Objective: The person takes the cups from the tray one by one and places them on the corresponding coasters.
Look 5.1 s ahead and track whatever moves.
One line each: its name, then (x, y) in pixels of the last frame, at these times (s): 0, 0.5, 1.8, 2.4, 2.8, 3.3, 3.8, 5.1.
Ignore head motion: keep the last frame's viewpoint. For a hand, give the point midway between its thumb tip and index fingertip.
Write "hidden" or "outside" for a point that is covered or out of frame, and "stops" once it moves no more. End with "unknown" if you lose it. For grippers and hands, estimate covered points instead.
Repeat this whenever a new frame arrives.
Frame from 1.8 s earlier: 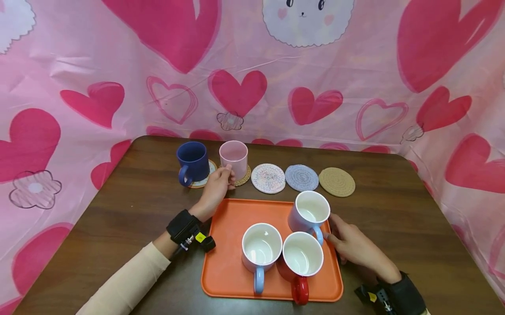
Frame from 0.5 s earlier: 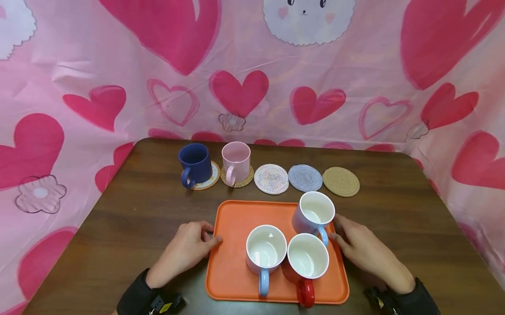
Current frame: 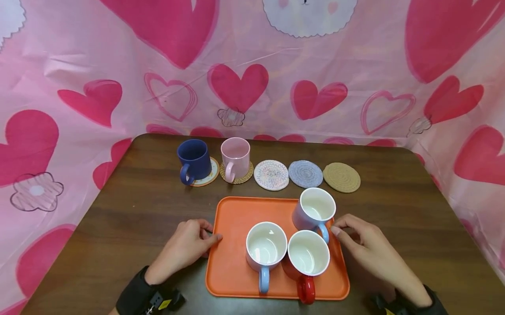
lavender mug with blue handle: (315, 211) (315, 211) (315, 208) (316, 209) (316, 210) (316, 209) (321, 204) (311, 161)
right hand: (329, 234) (316, 233) (312, 231) (328, 233) (332, 232) (332, 232) (337, 229) (328, 180)

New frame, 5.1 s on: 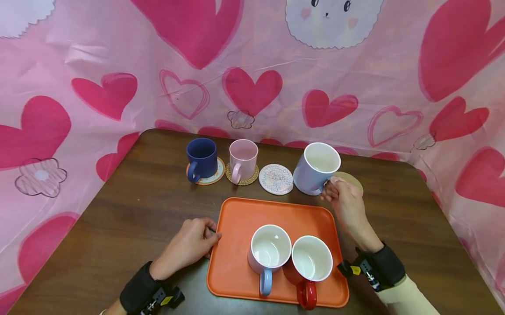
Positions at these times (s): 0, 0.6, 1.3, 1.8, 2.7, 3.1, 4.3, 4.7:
lavender mug with blue handle: (317, 168) (300, 163) (283, 167) stops
right hand: (334, 187) (314, 180) (298, 182) (296, 180) (295, 181) (294, 181) (315, 180) (323, 198)

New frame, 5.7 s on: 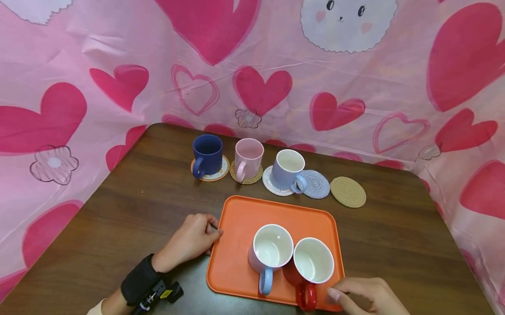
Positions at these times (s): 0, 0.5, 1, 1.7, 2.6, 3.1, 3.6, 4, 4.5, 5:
red mug: (310, 265) (310, 264) (310, 262) (310, 260) (312, 244) (330, 233) (357, 205) (349, 184) (343, 167) (329, 166)
right hand: (328, 302) (301, 301) (293, 291) (309, 294) (326, 273) (354, 267) (376, 241) (370, 214) (359, 189) (341, 183)

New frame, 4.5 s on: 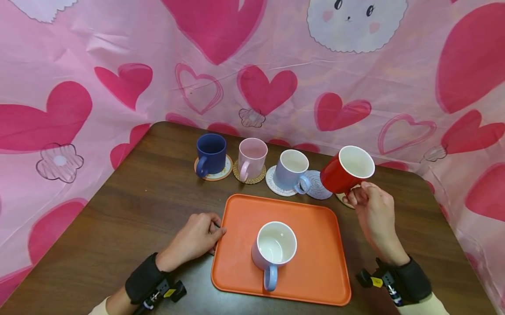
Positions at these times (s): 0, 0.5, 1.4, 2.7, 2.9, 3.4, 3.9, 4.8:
red mug: (348, 170) (334, 168) (325, 173) stops
right hand: (364, 191) (346, 185) (334, 187) (335, 184) (344, 188) (310, 244) (287, 278) (262, 277)

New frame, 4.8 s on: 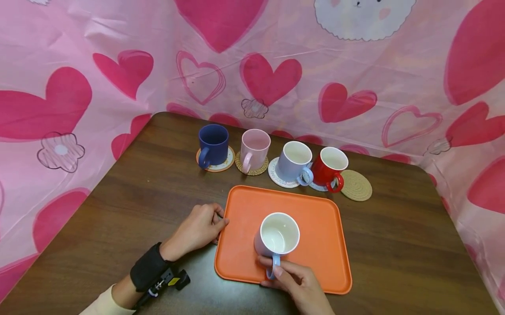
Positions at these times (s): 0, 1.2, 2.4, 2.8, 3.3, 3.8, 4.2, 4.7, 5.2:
lavender mug with blue handle: (277, 238) (281, 227) (295, 225) (318, 212) (353, 191) (377, 175) (395, 167) (393, 165) (383, 168)
right hand: (265, 268) (286, 256) (316, 250) (346, 242) (385, 225) (409, 207) (422, 197) (411, 187) (397, 186)

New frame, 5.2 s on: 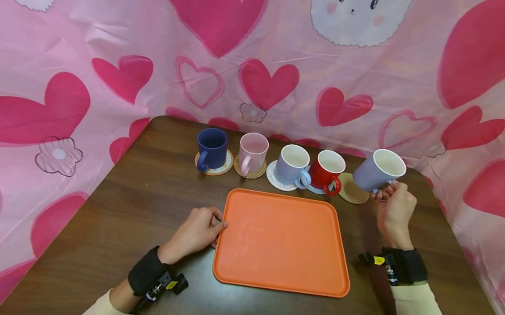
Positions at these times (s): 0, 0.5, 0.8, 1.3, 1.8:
lavender mug with blue handle: (380, 171) (370, 174) (366, 177) stops
right hand: (394, 188) (383, 188) (379, 190) (377, 192) (375, 194)

